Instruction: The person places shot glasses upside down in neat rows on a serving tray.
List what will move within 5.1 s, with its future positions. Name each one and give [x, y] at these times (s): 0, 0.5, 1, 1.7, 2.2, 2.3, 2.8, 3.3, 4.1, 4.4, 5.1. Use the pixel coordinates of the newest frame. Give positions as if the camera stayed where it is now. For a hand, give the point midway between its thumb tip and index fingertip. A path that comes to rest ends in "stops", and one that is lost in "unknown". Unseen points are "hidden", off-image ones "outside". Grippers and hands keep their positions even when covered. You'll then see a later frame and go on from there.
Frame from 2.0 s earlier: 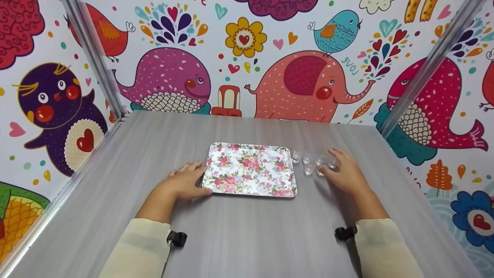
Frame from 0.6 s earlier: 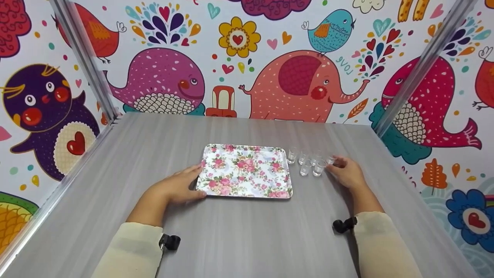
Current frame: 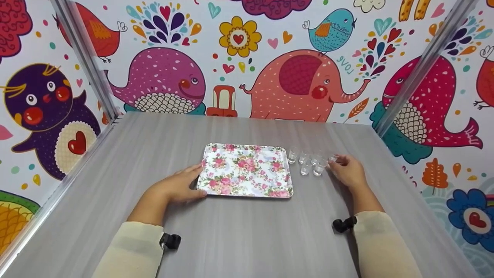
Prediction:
clear shot glass: [332, 160] [334, 151] [322, 145] [278, 140] [240, 144] [233, 146] [216, 155] [219, 165] [217, 171] stops
right hand: [331, 163] [331, 154] [319, 148] [274, 148] [237, 153] [231, 154] [215, 163] [213, 171] [214, 172] [221, 167] [264, 159]

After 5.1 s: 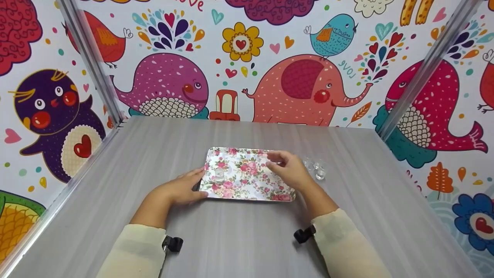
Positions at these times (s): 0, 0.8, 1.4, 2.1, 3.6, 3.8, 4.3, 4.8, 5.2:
clear shot glass: [320, 174] [320, 174] [320, 174] [320, 173] [300, 152] [286, 150] [257, 150] [241, 151] [237, 151]
right hand: [266, 163] [318, 163] [323, 168] [319, 178] [294, 161] [281, 159] [252, 160] [237, 162] [237, 161]

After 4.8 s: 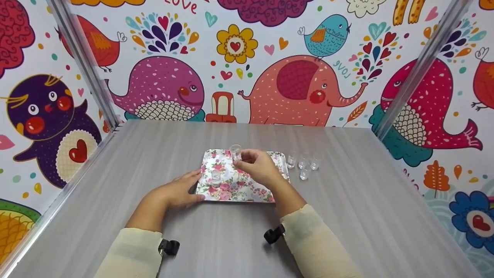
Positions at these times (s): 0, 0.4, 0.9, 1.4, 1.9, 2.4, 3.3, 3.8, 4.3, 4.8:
clear shot glass: [236, 153] [233, 153] [238, 159] [233, 167] [229, 176] stops
right hand: [233, 164] [233, 163] [232, 163] [230, 170] [227, 179] [238, 167] [300, 151] [318, 149] [317, 158] [315, 168]

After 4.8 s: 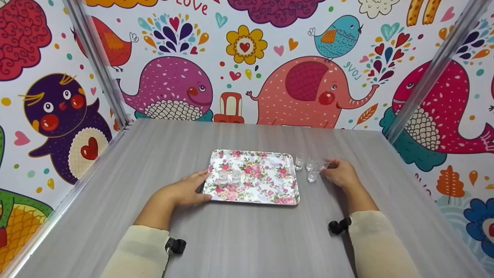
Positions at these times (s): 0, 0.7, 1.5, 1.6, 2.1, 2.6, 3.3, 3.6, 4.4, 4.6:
clear shot glass: [323, 165] [324, 163] [322, 154] [319, 152] [300, 151] [272, 149] [252, 151] [253, 150] [257, 156] [255, 159]
right hand: [323, 170] [324, 167] [320, 158] [317, 157] [297, 156] [269, 158] [250, 162] [251, 161] [252, 158] [250, 163]

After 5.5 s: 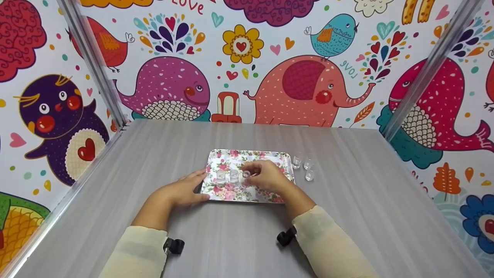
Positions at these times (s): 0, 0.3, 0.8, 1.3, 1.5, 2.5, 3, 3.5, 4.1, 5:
clear shot glass: [310, 175] [310, 175] [310, 175] [310, 175] [310, 175] [310, 175] [309, 174] [307, 170] [299, 162] [268, 156]
right hand: [242, 179] [248, 167] [270, 165] [294, 162] [302, 161] [307, 176] [307, 180] [304, 176] [296, 170] [264, 165]

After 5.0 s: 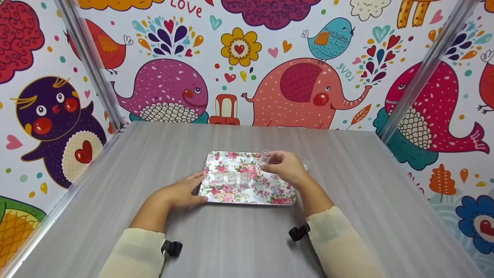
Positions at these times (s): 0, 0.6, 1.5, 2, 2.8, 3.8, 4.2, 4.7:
clear shot glass: [266, 158] [262, 157] [267, 156] [263, 162] [257, 178] stops
right hand: [262, 167] [258, 166] [263, 160] [259, 165] [253, 178] [298, 153] [308, 151] [307, 159]

